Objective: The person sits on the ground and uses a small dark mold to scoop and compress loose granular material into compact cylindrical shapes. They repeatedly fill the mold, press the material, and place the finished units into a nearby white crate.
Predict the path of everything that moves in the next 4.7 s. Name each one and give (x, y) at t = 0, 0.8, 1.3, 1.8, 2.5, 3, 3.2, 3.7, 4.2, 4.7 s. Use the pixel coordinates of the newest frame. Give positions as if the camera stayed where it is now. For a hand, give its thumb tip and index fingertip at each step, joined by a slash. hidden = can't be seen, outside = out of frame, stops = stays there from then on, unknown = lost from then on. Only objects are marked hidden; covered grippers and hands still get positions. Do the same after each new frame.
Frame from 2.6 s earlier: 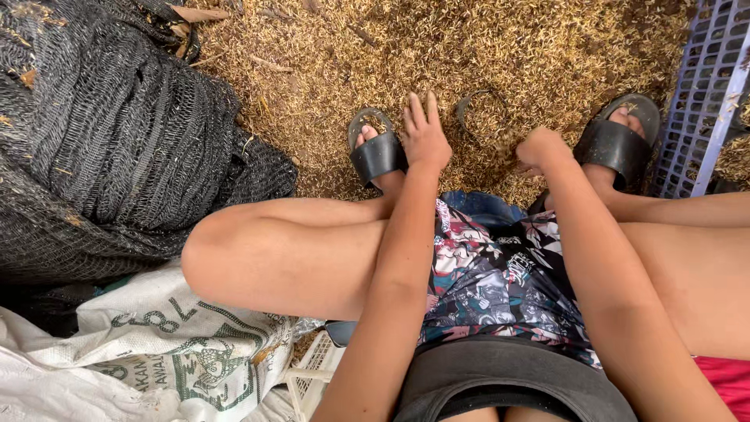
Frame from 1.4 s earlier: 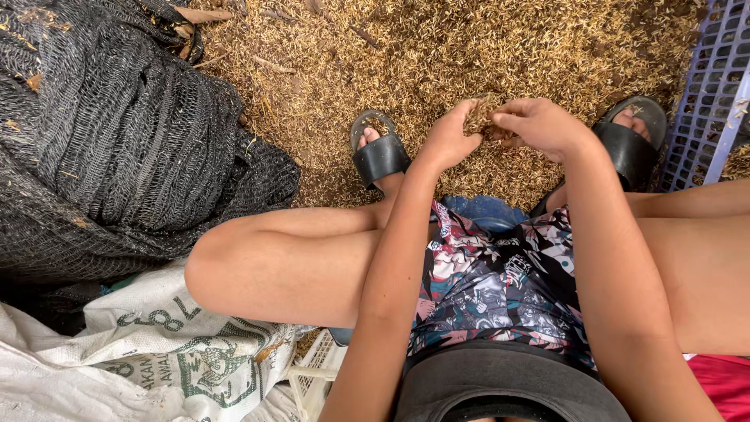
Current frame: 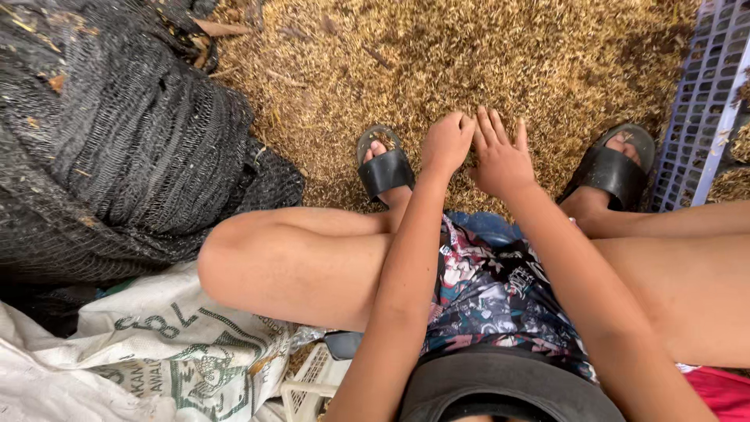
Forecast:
black plastic seedling bag: (478, 147) (481, 141) (477, 133) (489, 134) (489, 25) outside outside outside outside hidden
left hand: (468, 116)/(463, 126) (473, 146)/(477, 157) (471, 144)/(467, 153) (482, 109)/(475, 100) (419, 30)/(439, 13) (408, 39)/(444, 31) (415, 43)/(449, 40) (441, 90)/(447, 86) (401, 135)/(395, 124) (411, 105)/(411, 91)
right hand: (467, 167)/(470, 116) (474, 158)/(489, 145) (470, 138)/(472, 130) (494, 107)/(502, 100) outside outside outside outside outside outside

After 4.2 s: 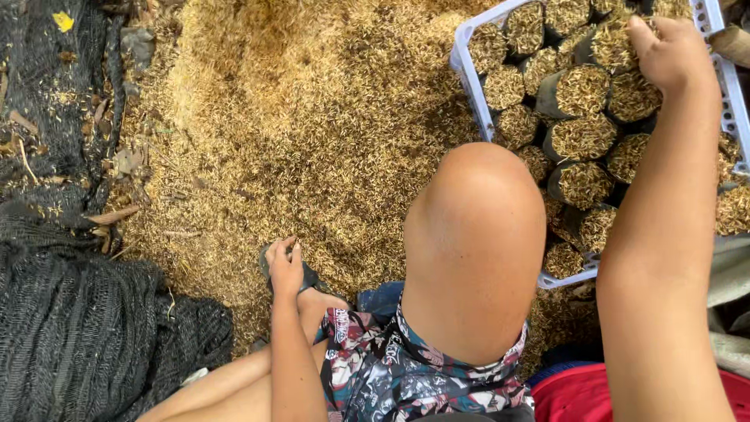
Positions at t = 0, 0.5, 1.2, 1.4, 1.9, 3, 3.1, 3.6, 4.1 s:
small worn black seedling bag: hidden hidden hidden hidden (348, 159) (329, 139) (333, 137) (313, 171) (322, 181)
left hand: (298, 239)/(292, 230) (296, 212)/(294, 200) (328, 199)/(331, 188) (322, 195)/(326, 183) (365, 199)/(341, 172) (334, 196)/(337, 187) (337, 198)/(338, 189) (319, 185)/(328, 183) (312, 189)/(300, 183)
right hand: (624, 10)/(637, 20) outside outside outside (364, 157)/(375, 138) (327, 175)/(325, 160) (334, 177)/(336, 155) (306, 206)/(298, 198) (332, 180)/(334, 168)

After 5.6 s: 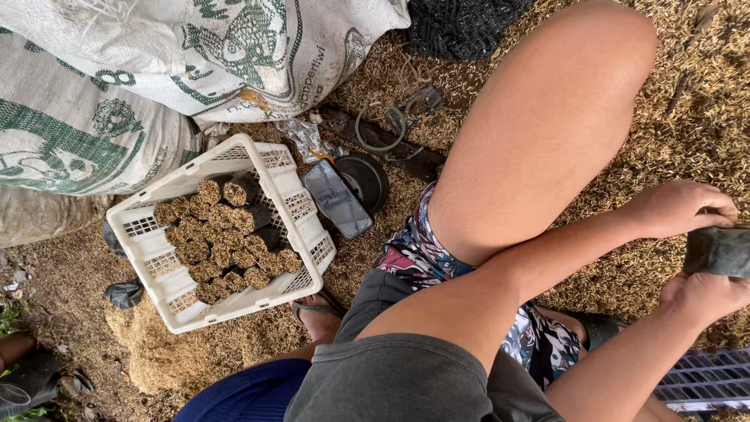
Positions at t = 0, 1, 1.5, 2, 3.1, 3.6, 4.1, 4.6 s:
small worn black seedling bag: (718, 252) (692, 225) (686, 218) hidden hidden hidden hidden hidden
left hand: outside (707, 189)/(729, 192) (690, 180)/(700, 175) (664, 204)/(667, 200) (606, 203)/(608, 199) (594, 198)/(594, 193) (598, 217)/(601, 211) (672, 276)/(673, 274)
right hand: (726, 241)/(741, 238) (688, 223)/(701, 208) (734, 239)/(724, 221) outside outside outside outside outside

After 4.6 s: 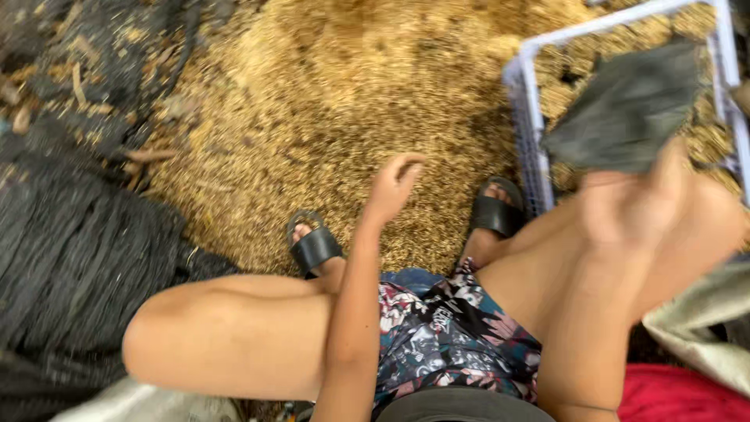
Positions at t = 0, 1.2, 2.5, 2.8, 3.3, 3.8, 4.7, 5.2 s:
black plastic seedling bag: (621, 123) (391, 174) (397, 157) (394, 175) (394, 179) (371, 187) (356, 191) (370, 183)
crumpled flat black seedling bag: (639, 88) (486, 120) stops
left hand: (418, 166)/(422, 159) (377, 168)/(376, 165) (366, 170)/(366, 168) (370, 171)/(354, 167) (389, 183)/(389, 186) (363, 192)/(362, 188) (347, 191)/(347, 178) (377, 195)/(376, 170)
right hand: (668, 148)/(660, 120) (391, 163)/(389, 158) (416, 144)/(417, 138) (401, 159)/(407, 148) (401, 175)/(396, 169) (378, 187)/(380, 184) (367, 208)/(361, 176) (387, 176)/(386, 176)

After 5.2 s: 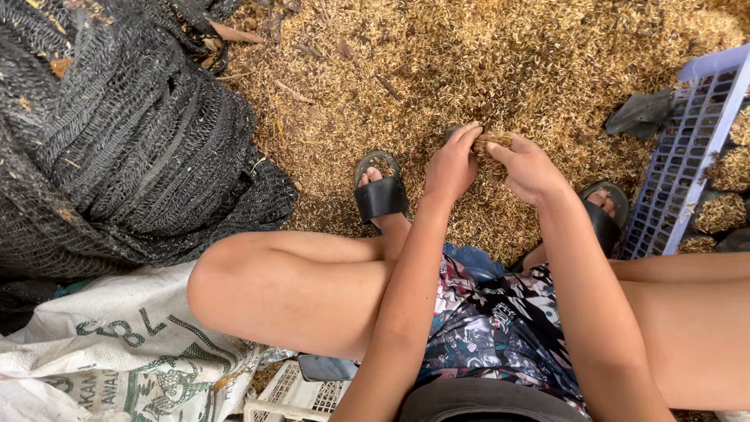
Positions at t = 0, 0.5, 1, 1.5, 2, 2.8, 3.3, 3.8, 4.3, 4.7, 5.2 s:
black plastic seedling bag: (464, 142) (452, 145) (425, 142) (449, 138) (449, 109) (419, 104) (418, 119) (450, 124) (490, 144) (483, 145) (435, 131)
left hand: (467, 157)/(478, 129) (443, 162)/(444, 128) (418, 159)/(414, 124) (443, 156)/(440, 122) (442, 124)/(432, 92) (420, 124)/(401, 93) (419, 132)/(401, 101) (445, 141)/(437, 109) (493, 160)/(487, 124) (474, 159)/(475, 130) (428, 151)/(420, 120)
right hand: (491, 141)/(487, 139) (553, 77)/(582, 56) (465, 95)/(462, 76) (501, 110)/(510, 92) (448, 69)/(485, 11) (505, 105)/(523, 70) (475, 168)/(448, 157) (476, 120)/(482, 94) (516, 126)/(502, 126) (481, 154)/(475, 147) (550, 31)/(573, 8)

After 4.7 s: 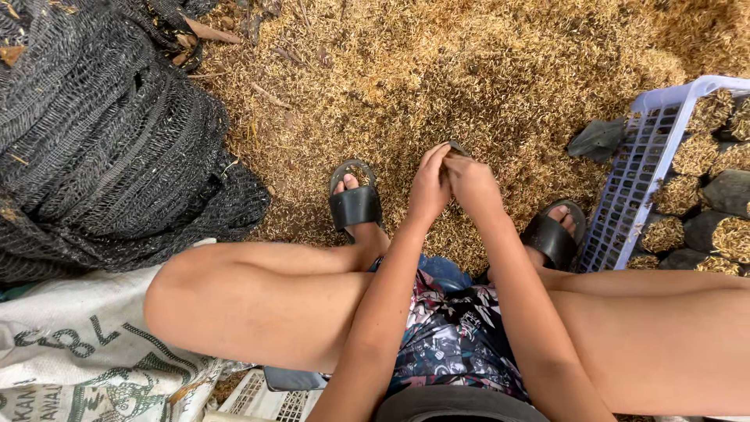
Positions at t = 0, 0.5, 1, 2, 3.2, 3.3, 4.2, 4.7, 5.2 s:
black plastic seedling bag: (455, 159) (410, 143) (412, 137) (465, 160) (459, 161) (460, 163) stops
left hand: (446, 171)/(447, 144) (402, 162)/(395, 131) (403, 154)/(396, 120) (448, 173)/(458, 138) (456, 171)/(454, 141) (455, 166)/(447, 142) (449, 165)/(441, 164) (448, 160)/(442, 166) (456, 159)/(449, 167)
right hand: (452, 168)/(446, 161) (519, 56)/(541, 37) (423, 167)/(423, 139) (458, 172)/(460, 161) (505, 142)/(515, 121) (500, 156)/(530, 126) (469, 184)/(480, 165) (455, 194)/(453, 160) (460, 189)/(464, 165)

